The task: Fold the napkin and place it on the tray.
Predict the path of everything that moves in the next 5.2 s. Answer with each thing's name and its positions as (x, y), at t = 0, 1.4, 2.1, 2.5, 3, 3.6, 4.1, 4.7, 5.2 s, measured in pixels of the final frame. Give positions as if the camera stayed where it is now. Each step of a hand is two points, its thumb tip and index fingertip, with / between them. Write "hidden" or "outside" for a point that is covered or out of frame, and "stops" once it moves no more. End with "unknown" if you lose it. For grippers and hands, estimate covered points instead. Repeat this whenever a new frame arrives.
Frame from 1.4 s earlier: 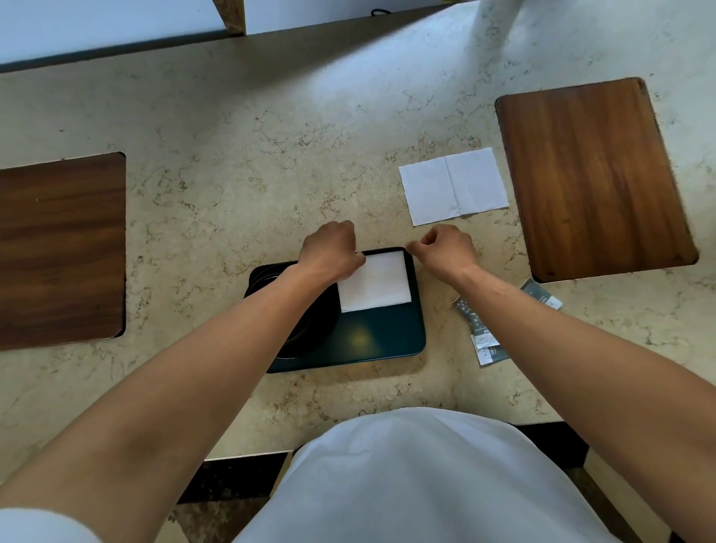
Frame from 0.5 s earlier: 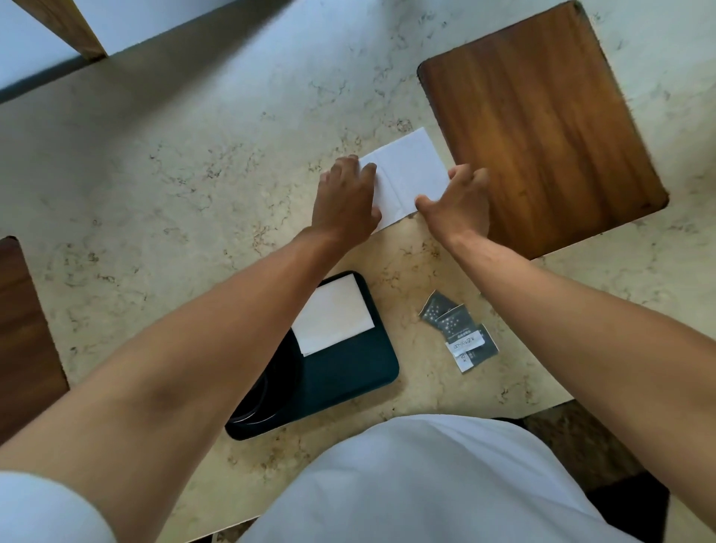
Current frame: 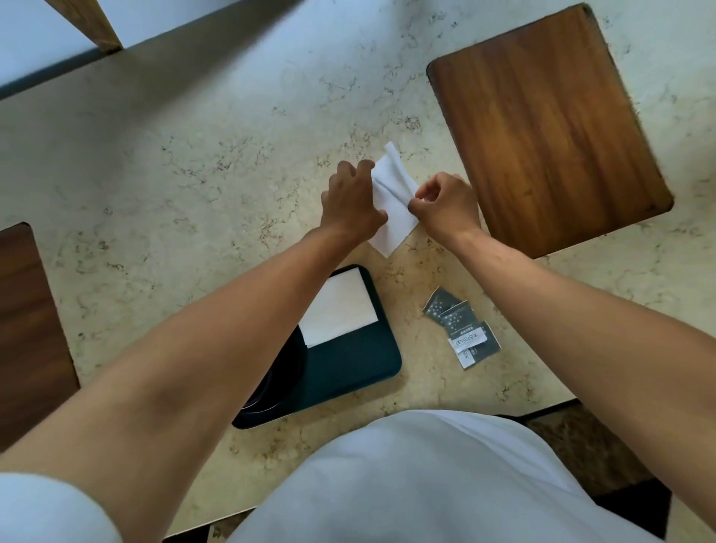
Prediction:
white paper napkin: (393, 202) (324, 281) (279, 305) (287, 317) (309, 298) (321, 298) (318, 292) (321, 289) (316, 298)
left hand: (377, 211)/(368, 170) (283, 274)/(294, 253) (241, 295)/(255, 280) (257, 305)/(257, 285) (245, 297)/(240, 276) (278, 304)/(268, 277) (277, 288)/(269, 277) (268, 287)/(270, 282) (265, 293)/(262, 298)
right hand: (414, 201)/(418, 198) (368, 223)/(337, 208) (348, 297)/(337, 254) (311, 309)/(305, 263) (327, 290)/(320, 258) (343, 272)/(332, 246) (347, 271)/(342, 251) (348, 264)/(349, 256) (344, 273)/(346, 277)

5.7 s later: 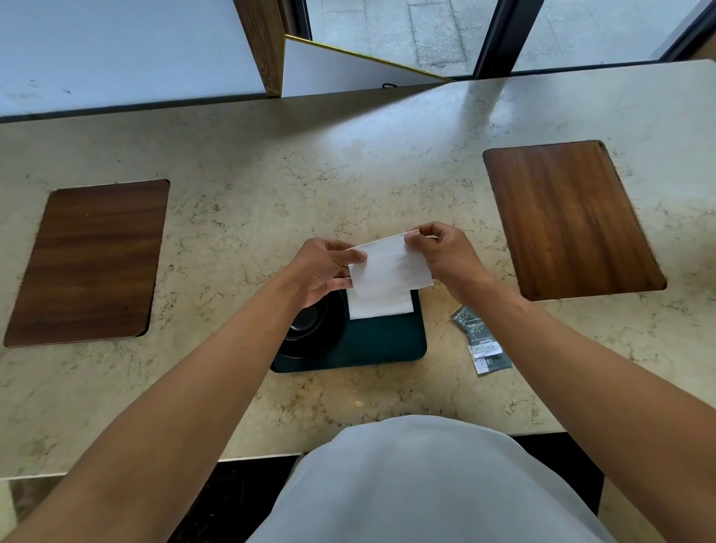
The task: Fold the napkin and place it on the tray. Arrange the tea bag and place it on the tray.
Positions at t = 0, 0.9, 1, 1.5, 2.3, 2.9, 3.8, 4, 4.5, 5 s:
white paper napkin: (389, 265) (384, 286) (384, 288) stops
left hand: (367, 260)/(361, 256) (361, 276)/(363, 272) (358, 279)/(362, 275) (357, 272)/(360, 273) (359, 270)/(349, 272) (354, 270)/(347, 264) (378, 270)/(373, 245) (393, 285)/(388, 251) (427, 305)/(430, 280) (450, 339)/(455, 319)
right hand: (407, 232)/(407, 237) (408, 272)/(411, 269) (408, 274)/(411, 272) (408, 278)/(411, 277) (405, 272)/(409, 274) (407, 283)/(412, 278) (405, 275)/(417, 250) (412, 286)/(426, 255) (454, 315)/(466, 289) (492, 356)/(498, 330)

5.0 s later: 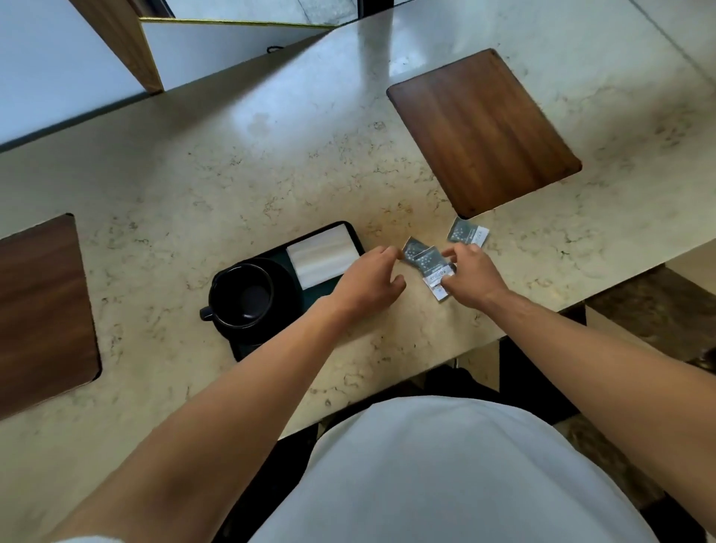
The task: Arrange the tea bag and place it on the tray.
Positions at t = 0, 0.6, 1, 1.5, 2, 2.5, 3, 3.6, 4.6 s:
grey and white tea bag: (433, 266) (439, 264) (434, 262) (430, 266) (419, 286) (407, 299) (408, 303) hidden hidden
grey and white tea bag: (443, 289) (443, 289) (443, 289) (443, 289) (443, 289) (454, 280) (451, 287) (415, 300) (397, 301)
left hand: (399, 275)/(399, 255) (426, 289)/(415, 269) (420, 283)/(406, 269) (422, 277)/(406, 266) (417, 293)/(421, 285) (407, 312)/(410, 300) (408, 320)/(412, 303) (418, 307)/(418, 296) (397, 308)/(397, 298)
right hand: (446, 279)/(445, 254) (435, 271)/(447, 253) (426, 272)/(443, 254) (433, 262)/(431, 261) (431, 259)/(424, 257) (457, 285)/(446, 257) (451, 279)/(457, 274) (420, 292)/(428, 293) (425, 260)/(421, 252)

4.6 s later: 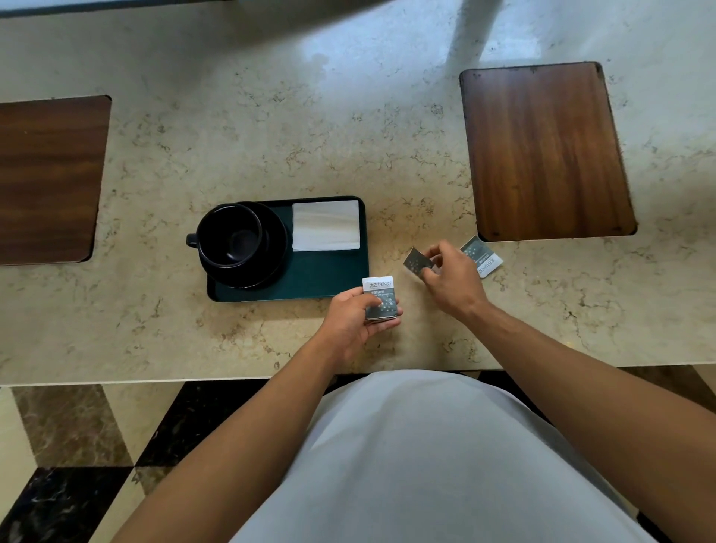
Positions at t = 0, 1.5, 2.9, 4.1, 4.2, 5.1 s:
grey and white tea bag: (421, 264) (395, 303) hidden hidden hidden hidden
grey and white tea bag: (481, 256) (471, 254) (404, 297) (373, 293) (360, 286) (343, 271)
left hand: (375, 305)/(381, 294) (388, 312)/(393, 299) (393, 301)/(398, 292) (346, 292)/(357, 292) (336, 285)/(346, 285) (320, 271)/(316, 267)
right hand: (424, 267)/(423, 258) (461, 260)/(478, 250) (410, 306)/(414, 268) (369, 292)/(379, 282) (359, 286)/(369, 277) (340, 268)/(353, 253)

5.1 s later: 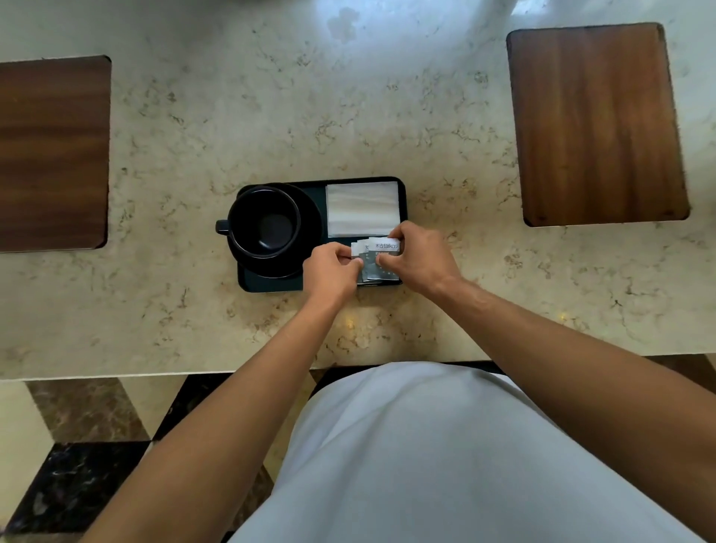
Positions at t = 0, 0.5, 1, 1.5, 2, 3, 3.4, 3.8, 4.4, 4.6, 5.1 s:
left hand: (358, 259)/(352, 254) (362, 255)/(348, 244) (363, 255)/(355, 252) (356, 259)/(349, 244) (350, 281)/(342, 262) (228, 256)/(222, 244) (230, 246)/(229, 237) (232, 241)/(232, 237) (231, 245)/(232, 238) stops
right hand: (380, 256)/(392, 239) (383, 256)/(393, 236) (389, 258)/(398, 242) (390, 259)/(405, 229) (386, 287)/(404, 236) (329, 223)/(331, 203) (321, 230)/(324, 208) (324, 227)/(323, 204) (323, 232)/(324, 208) stops

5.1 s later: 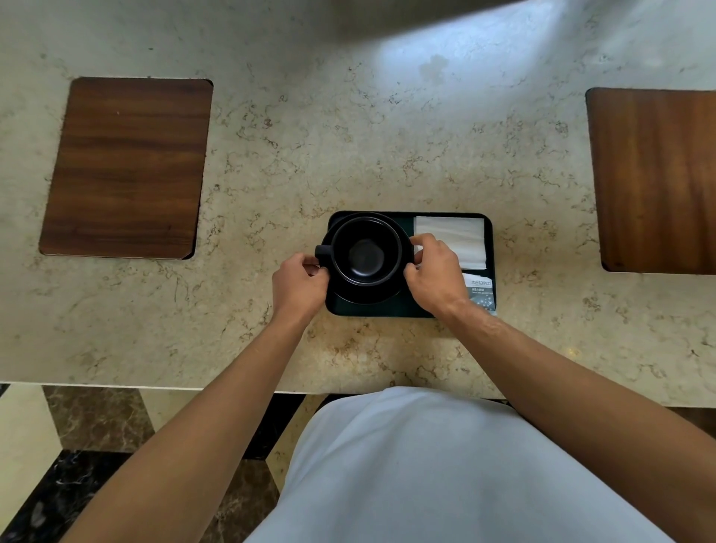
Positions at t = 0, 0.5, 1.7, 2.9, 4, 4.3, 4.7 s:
black saucer: (367, 259) (367, 260) (367, 262) (367, 262) (367, 261) (367, 262) (378, 272)
left hand: (323, 270)/(321, 261) (321, 266)/(316, 260) (335, 286)/(329, 262) (330, 250)/(338, 233) (319, 272)/(331, 250) (321, 268)/(329, 250) (325, 230)/(321, 217)
right hand: (413, 262)/(413, 240) (416, 258)/(417, 237) (401, 223)/(383, 229) (405, 254)/(395, 236) (412, 259)/(414, 241) (410, 261)/(415, 241) (429, 257)/(432, 240)

